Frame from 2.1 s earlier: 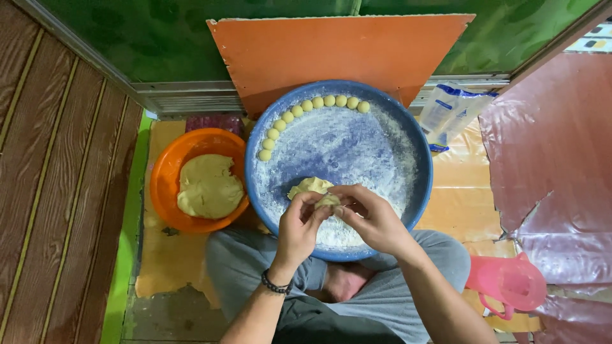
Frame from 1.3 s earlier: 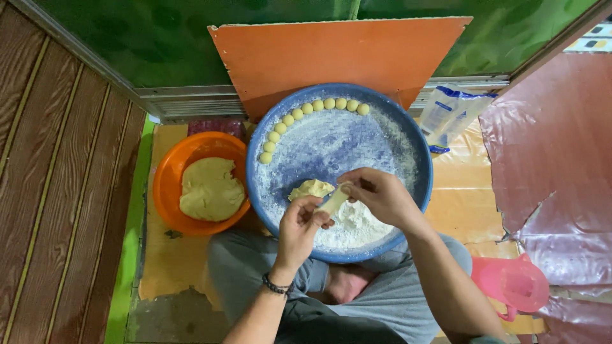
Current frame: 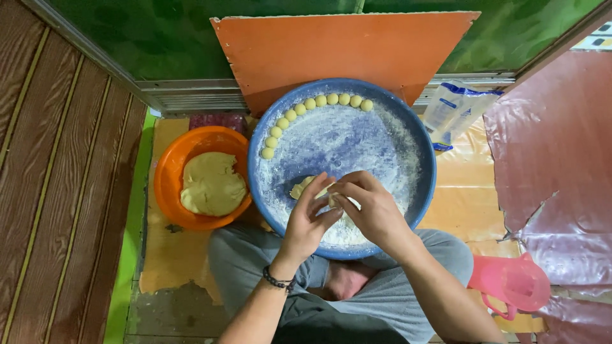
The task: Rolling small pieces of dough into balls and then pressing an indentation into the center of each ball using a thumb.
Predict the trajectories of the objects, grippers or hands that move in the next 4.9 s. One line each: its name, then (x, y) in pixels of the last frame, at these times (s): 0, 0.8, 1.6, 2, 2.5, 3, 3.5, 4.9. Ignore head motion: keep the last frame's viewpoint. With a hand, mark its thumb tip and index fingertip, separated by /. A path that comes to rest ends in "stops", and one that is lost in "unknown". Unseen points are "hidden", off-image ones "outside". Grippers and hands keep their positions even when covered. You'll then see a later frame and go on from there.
left hand: (341, 213)/(323, 173) (330, 206)/(326, 198) (319, 215)/(329, 200) (316, 222)/(327, 198) (329, 210)/(325, 207) (331, 205)/(329, 195) (321, 195)/(320, 184) (329, 204)/(325, 192)
right hand: (339, 197)/(332, 191) (339, 200)/(333, 193) (333, 210)/(327, 194) (330, 207)/(331, 195) (333, 206)/(325, 200) (349, 189)/(345, 178) (329, 204)/(325, 189) (349, 194)/(348, 187)

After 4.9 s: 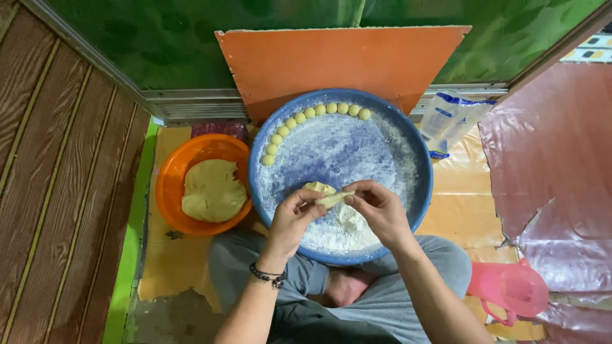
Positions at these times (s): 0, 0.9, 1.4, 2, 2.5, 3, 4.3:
small piece of yellow dough: (334, 200) (332, 193) (335, 195) (325, 184) (315, 190) hidden hidden
left hand: (328, 207)/(324, 196) (337, 198)/(334, 184) (329, 201)/(330, 187) (330, 192)/(321, 178) (288, 172)/(301, 193) (296, 202)/(329, 179) (329, 217)/(343, 192)
right hand: (348, 197)/(346, 190) (338, 198)/(340, 183) (353, 190)/(351, 180) (340, 217)/(346, 183) (331, 223)/(321, 189) (294, 251)/(299, 179) (325, 232)/(338, 188)

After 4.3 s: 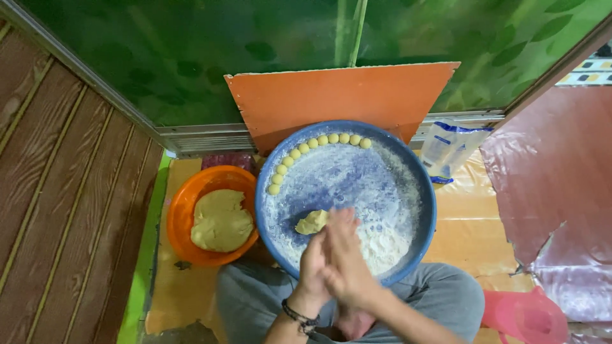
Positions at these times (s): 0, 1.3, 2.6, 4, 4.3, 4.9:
left hand: (332, 236)/(345, 212) (348, 251)/(363, 225) (322, 284)/(328, 234) (352, 253)/(355, 227) (355, 260)/(359, 247) (317, 268)/(366, 234)
right hand: (328, 251)/(340, 208) (359, 247)/(365, 187) (335, 251)/(347, 205) (320, 263)/(322, 219) (326, 263)/(328, 219) (321, 269)/(323, 220)

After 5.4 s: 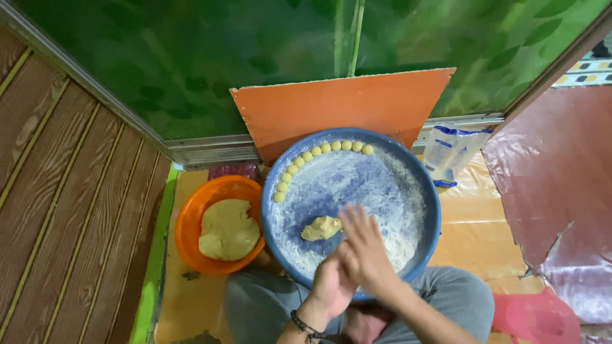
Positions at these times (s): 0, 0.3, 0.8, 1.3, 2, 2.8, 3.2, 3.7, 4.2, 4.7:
small piece of yellow dough: hidden (335, 221) (365, 211) (395, 242) (362, 236) hidden hidden hidden hidden (334, 222)
left hand: (348, 247)/(361, 244) (321, 212)/(343, 207) (322, 218)/(334, 206) (323, 240)/(333, 234) (333, 223)/(353, 219) (355, 236)/(353, 207) (316, 219)/(347, 203) (312, 255)/(362, 229) (326, 224)/(342, 236) (328, 215)/(341, 209)
right hand: (339, 245)/(341, 210) (354, 229)/(352, 206) (365, 223)/(368, 203) (394, 244)/(393, 237) (376, 222)/(364, 216) (320, 242)/(319, 199) (316, 261)/(310, 226) (314, 243)/(317, 206) (329, 221)/(327, 196) (337, 227)/(332, 216)

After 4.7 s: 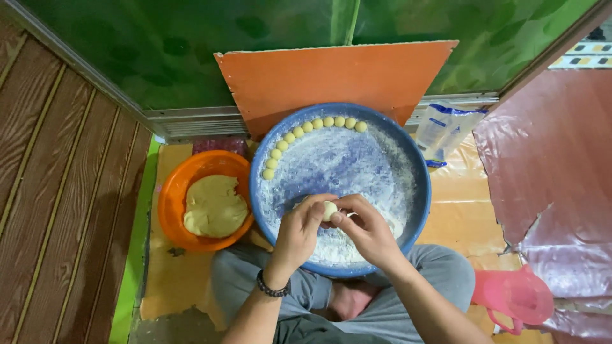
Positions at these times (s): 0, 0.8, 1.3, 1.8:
left hand: (322, 203)/(336, 197) (337, 220)/(334, 201) (343, 228)/(346, 199) (339, 227)/(340, 209)
right hand: (331, 215)/(326, 204) (336, 219)/(335, 205) (345, 214)/(345, 201) (339, 225)/(339, 194)

